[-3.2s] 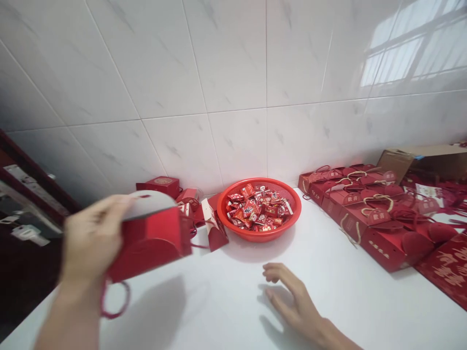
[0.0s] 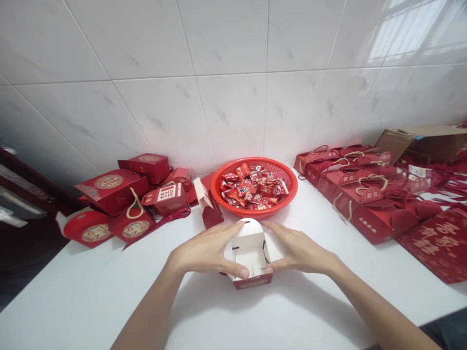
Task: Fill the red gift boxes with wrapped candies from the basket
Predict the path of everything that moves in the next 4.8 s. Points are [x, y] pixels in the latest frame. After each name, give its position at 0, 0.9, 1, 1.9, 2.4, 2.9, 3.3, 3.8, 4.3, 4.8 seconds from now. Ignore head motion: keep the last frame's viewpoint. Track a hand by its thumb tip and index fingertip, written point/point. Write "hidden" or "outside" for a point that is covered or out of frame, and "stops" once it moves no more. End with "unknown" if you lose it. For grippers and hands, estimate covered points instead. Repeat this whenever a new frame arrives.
small red gift box with dark red cord handles: [251, 260] [249, 265] [249, 264] [255, 250] stops
left hand: [249, 276]/[252, 228] [253, 288]/[240, 232] [252, 284]/[239, 229] [257, 267]/[241, 216] [249, 244]/[241, 216] [244, 200]/[244, 199] [247, 213]/[253, 186] [250, 190]/[256, 176] [260, 186]/[252, 165] [260, 180]/[253, 165]
right hand: [264, 272]/[256, 225] [260, 283]/[252, 247] [261, 273]/[253, 246] [272, 255]/[267, 233] [274, 242]/[270, 230] [265, 182]/[262, 183] [259, 186]/[258, 185] [260, 184]/[259, 179] [259, 185]/[264, 180] [263, 180]/[269, 177]

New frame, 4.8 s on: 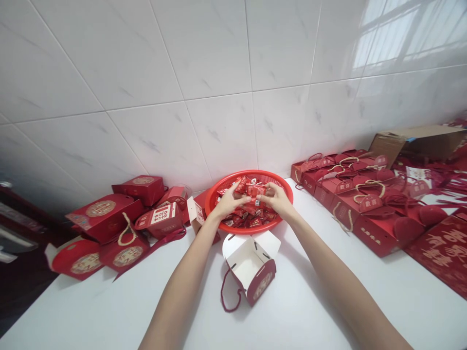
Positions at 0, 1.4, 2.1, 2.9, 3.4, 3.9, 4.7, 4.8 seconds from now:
handful of red and white wrapped candies: [256, 195] [259, 200] [261, 194] [266, 193] stops
left hand: [254, 196]/[247, 180] [241, 228]/[247, 210] unknown
right hand: [257, 195]/[263, 191] [263, 194]/[265, 188] [263, 192]/[264, 186] [263, 187]/[267, 186] stops

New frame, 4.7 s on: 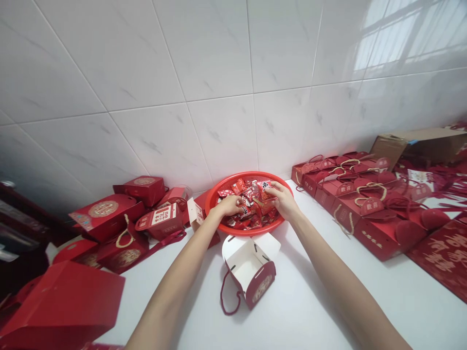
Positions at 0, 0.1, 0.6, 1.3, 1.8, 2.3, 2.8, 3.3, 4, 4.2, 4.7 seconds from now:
left hand: [242, 211]/[244, 205] [240, 211]/[242, 202] [238, 207]/[247, 208] [243, 219]/[246, 215] [242, 210]/[249, 204] [252, 197]/[255, 185] [242, 215]/[246, 215] [234, 230]/[245, 222] [236, 231]/[241, 223] [239, 232]/[241, 223] [246, 233]/[240, 226]

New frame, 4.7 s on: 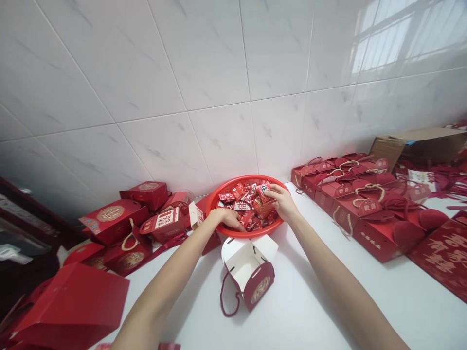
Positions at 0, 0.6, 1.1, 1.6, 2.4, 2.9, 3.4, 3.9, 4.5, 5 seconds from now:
handful of red and white wrapped candies: [264, 198] [264, 198] [264, 198] [264, 198] [263, 198] [264, 198] [265, 198] [248, 216] [243, 251] [245, 294]
small bunch of wrapped candies: hidden hidden hidden hidden [243, 207] [240, 207] [237, 209] [230, 227] [241, 278] hidden
left hand: [245, 236]/[239, 229] [243, 219]/[238, 223] [232, 226]/[242, 219] [239, 211]/[247, 209] [234, 212]/[247, 210] [245, 215]/[243, 211] [250, 205]/[245, 205] [243, 240]/[236, 241] [230, 257]/[231, 252] [229, 272]/[231, 255]
right hand: [263, 192]/[266, 189] [262, 192]/[265, 188] [262, 192]/[265, 189] [263, 191]/[266, 188] [263, 191]/[265, 188] [263, 191]/[266, 189] [264, 191]/[266, 188] [253, 217]/[253, 210] [249, 253]/[248, 250] [252, 238]/[244, 232]

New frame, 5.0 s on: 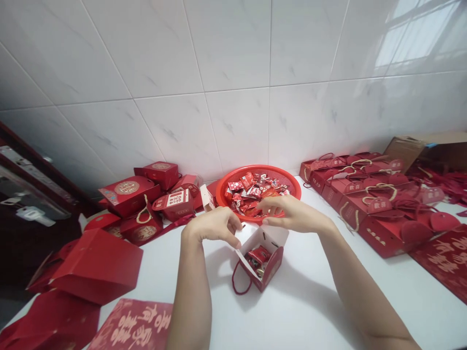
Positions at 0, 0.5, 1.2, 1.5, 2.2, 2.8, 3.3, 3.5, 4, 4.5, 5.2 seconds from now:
small red gift box with dark red cord handles: [260, 260] [268, 264] [277, 277] [281, 273] [281, 269] [290, 271] [295, 264] [301, 262] [302, 258] [303, 256] [334, 268]
left hand: [240, 249]/[241, 235] [258, 257]/[253, 246] [268, 251]/[271, 240] [280, 262]/[275, 248] [279, 261]/[272, 247] [289, 259]/[281, 247] [276, 254]/[284, 240] [284, 235]/[291, 220] [283, 252]/[288, 234] [302, 222]/[300, 205] [340, 255]/[333, 213]
right hand: [264, 221]/[256, 215] [288, 247]/[286, 239] [285, 285]/[281, 268] [289, 267]/[289, 252] [300, 246]/[291, 241] [290, 252]/[286, 250] [294, 249]/[289, 247] [301, 244]/[296, 245] [301, 241]/[296, 242] [299, 240]/[294, 236] [353, 248]/[344, 244]

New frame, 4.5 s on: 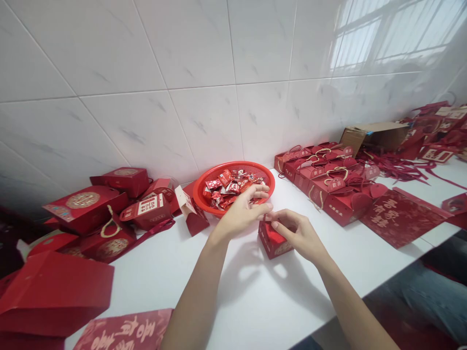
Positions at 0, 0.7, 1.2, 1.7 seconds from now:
small red gift box with dark red cord handles: [277, 236] [301, 239] [378, 226] [377, 227]
left hand: [273, 206]/[271, 192] [297, 224]/[294, 193] [306, 235]/[310, 216] [304, 245]/[314, 228]
right hand: [272, 222]/[268, 221] [312, 219]/[306, 218] [397, 205]/[397, 203] [371, 216]/[384, 199]

